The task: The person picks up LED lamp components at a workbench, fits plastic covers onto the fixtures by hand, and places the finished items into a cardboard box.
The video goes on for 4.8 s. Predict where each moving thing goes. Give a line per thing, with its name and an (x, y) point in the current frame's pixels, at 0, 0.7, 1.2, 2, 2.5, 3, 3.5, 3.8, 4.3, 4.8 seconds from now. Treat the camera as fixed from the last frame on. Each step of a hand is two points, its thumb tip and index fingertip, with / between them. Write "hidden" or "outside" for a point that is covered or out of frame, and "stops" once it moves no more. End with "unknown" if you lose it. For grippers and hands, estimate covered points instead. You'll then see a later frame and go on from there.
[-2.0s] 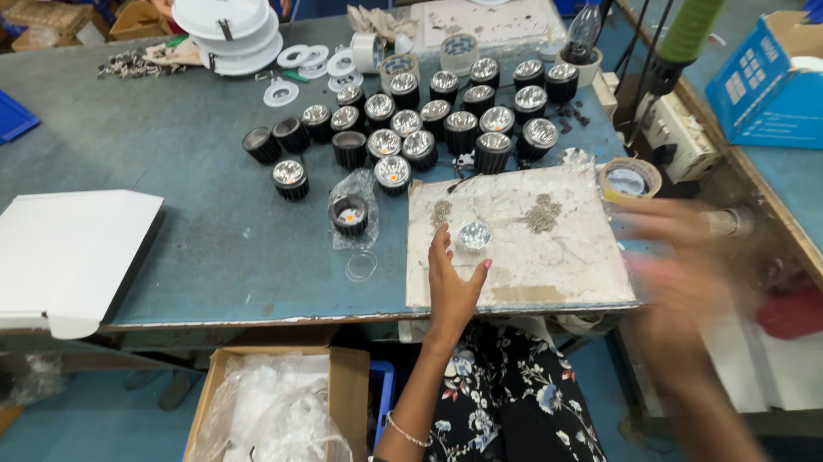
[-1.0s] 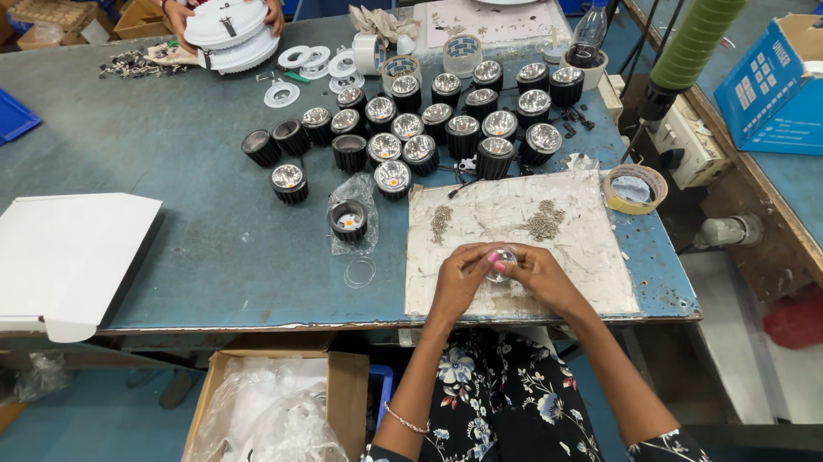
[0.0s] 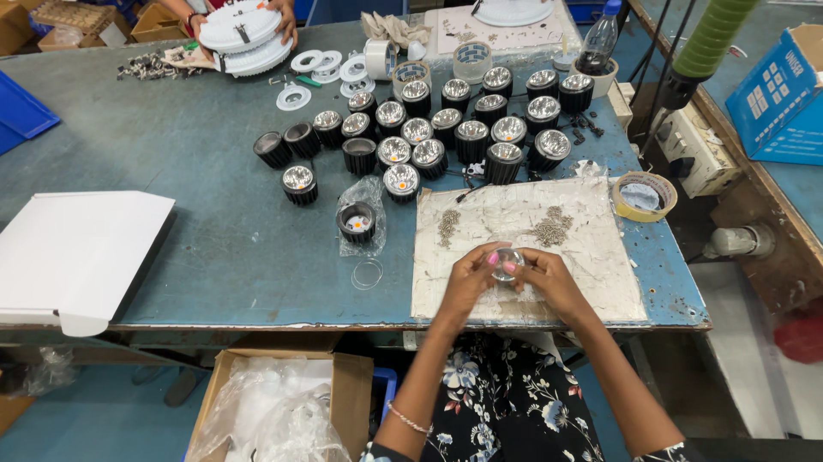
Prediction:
right hand: (508, 267)/(500, 261) (501, 274)/(495, 258) (511, 267)/(504, 253) (507, 262)/(502, 251) (728, 153)/(545, 155) (526, 223)/(511, 209) (510, 252)/(506, 240) (510, 254)/(510, 249) (516, 268)/(506, 245) (518, 261)/(510, 246)

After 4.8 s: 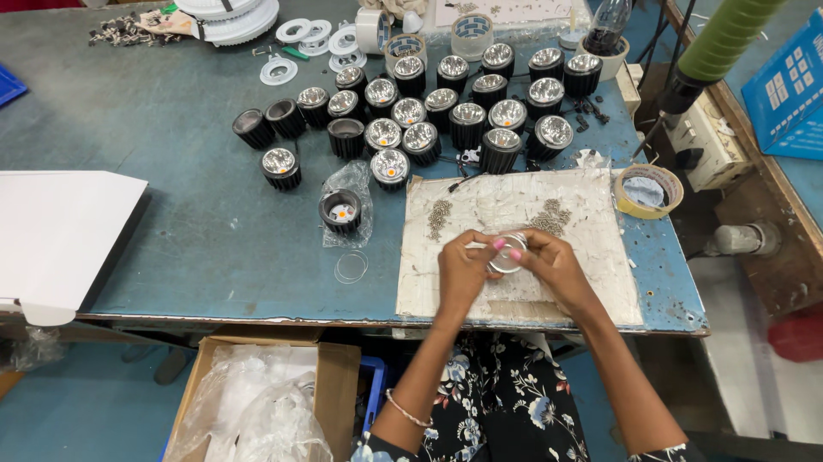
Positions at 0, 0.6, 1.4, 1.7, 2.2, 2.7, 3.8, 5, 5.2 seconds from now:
shiny reflector cup: (508, 252) (503, 240) (503, 232) (505, 238) (526, 245) (572, 293) hidden (518, 363) (518, 358)
black ribbed lamp housing with wire: (253, 128) (253, 128) (239, 131) (227, 124) (386, 213) (507, 289) (503, 293) (509, 295) (515, 298)
left hand: (500, 241)/(499, 243) (486, 228)/(486, 226) (260, 138)/(229, 126) (250, 133)/(214, 118) (399, 240)/(368, 185) (517, 314)/(496, 265) (511, 318)/(496, 267) (515, 302)/(491, 273) (515, 300)/(494, 277)
right hand: (512, 253)/(504, 236) (498, 259)/(501, 229) (503, 247)/(502, 217) (505, 250)/(503, 223) (518, 263)/(527, 228) (566, 317)/(576, 265) (537, 364)/(501, 285) (507, 379)/(511, 292) (506, 375)/(515, 290)

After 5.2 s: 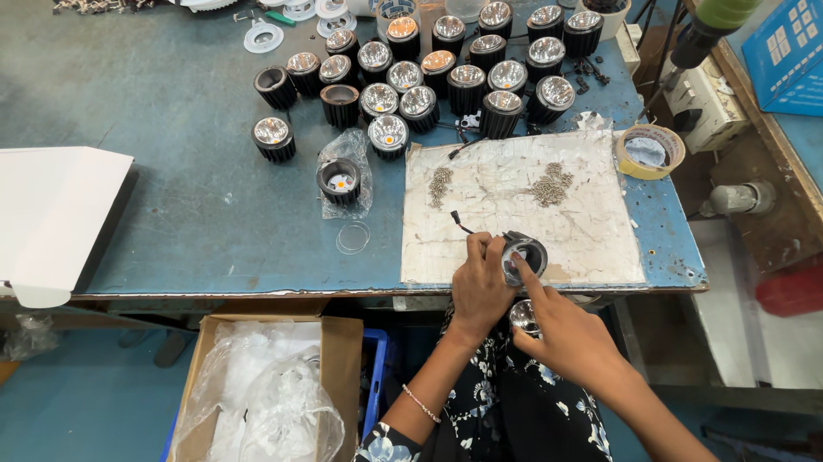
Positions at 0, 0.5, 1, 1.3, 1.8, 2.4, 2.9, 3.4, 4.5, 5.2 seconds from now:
shiny reflector cup: (526, 317) (517, 328) (516, 325) (516, 325) (519, 325) (520, 321) (521, 318) (518, 322) (531, 258) (520, 251)
left hand: (521, 262)/(501, 240) (515, 262)/(499, 244) (516, 261)/(499, 243) (517, 263)/(496, 240) (524, 268)/(494, 240) (517, 276)/(496, 242) (516, 277)/(497, 241) (520, 279)/(498, 245) (526, 274)/(495, 235) (523, 271)/(492, 232)
right hand: (514, 334)/(522, 252) (506, 338)/(528, 266) (511, 341)/(523, 261) (497, 342)/(516, 254) (505, 343)/(525, 252) (505, 339)/(529, 259) (503, 335)/(523, 252) (505, 338)/(520, 250) (522, 285)/(533, 235) (514, 275)/(523, 229)

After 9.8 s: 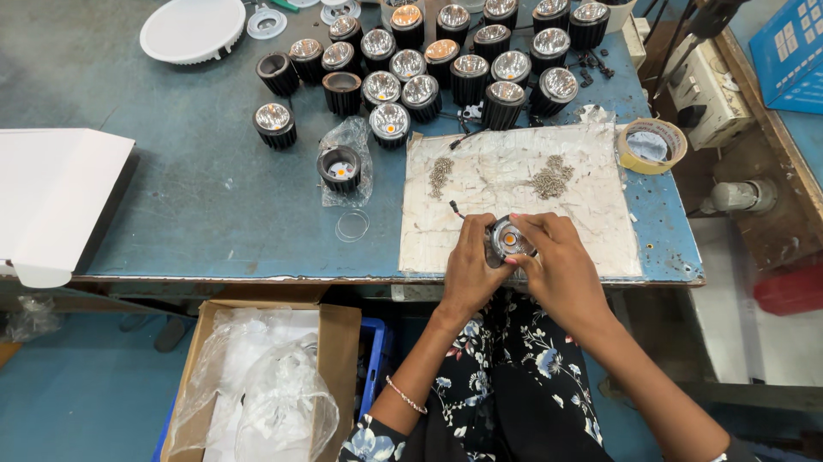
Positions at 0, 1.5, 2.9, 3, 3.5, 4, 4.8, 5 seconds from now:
shiny reflector cup: (512, 239) (522, 224) (298, 83) (211, 50) (228, 88) (222, 90) stops
black ribbed lamp housing with wire: (507, 241) (524, 226) (296, 89) (209, 56) (228, 93) (232, 102) stops
black ribbed lamp housing with wire: (276, 73) (276, 73) (276, 73) (276, 73) (276, 73) (279, 74) outside (462, 154)
left hand: (520, 260)/(492, 219) (506, 232)/(485, 213) (346, 121)/(297, 94) (259, 66)/(220, 59) (255, 98)/(225, 90) (297, 85)/(259, 59) (351, 29)/(315, 4) (471, 184)/(451, 123)
right hand: (511, 260)/(513, 218) (504, 256)/(526, 199) (513, 241)/(541, 185) (518, 237)/(542, 186) (521, 230)/(529, 202) (526, 226)/(526, 207) (532, 227)/(526, 215) (532, 221)/(528, 210)

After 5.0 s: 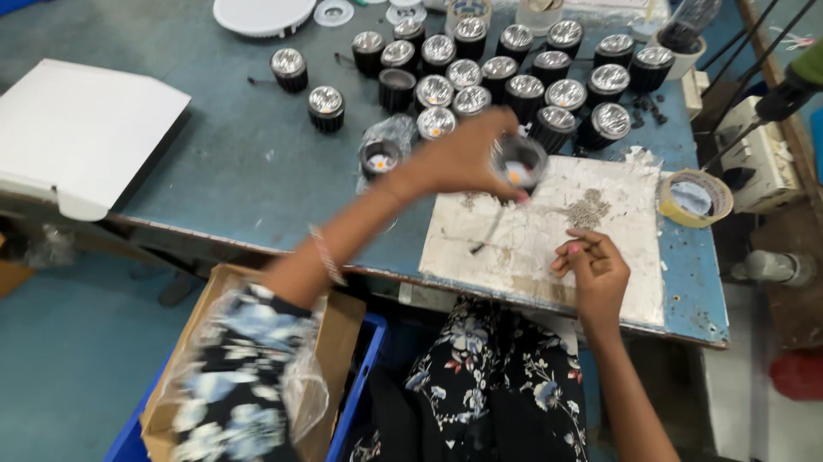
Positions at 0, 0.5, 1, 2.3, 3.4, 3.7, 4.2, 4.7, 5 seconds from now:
black ribbed lamp housing with wire: (518, 163) (531, 211) hidden hidden hidden hidden hidden hidden hidden
clear plastic bag of parts: (289, 372) (289, 372) (289, 372) (258, 322) (248, 333) (244, 353) (254, 354) (275, 337) (263, 381)
left hand: (519, 196)/(510, 131) (531, 240)/(517, 210) (252, 391)/(262, 382) (302, 348)/(279, 327) (296, 381)/(283, 374) (232, 399)/(227, 394) (240, 321)/(248, 309) (280, 302)/(264, 289) (264, 325)/(241, 325)
right hand: (571, 245)/(569, 232) (591, 235)/(592, 232) unknown

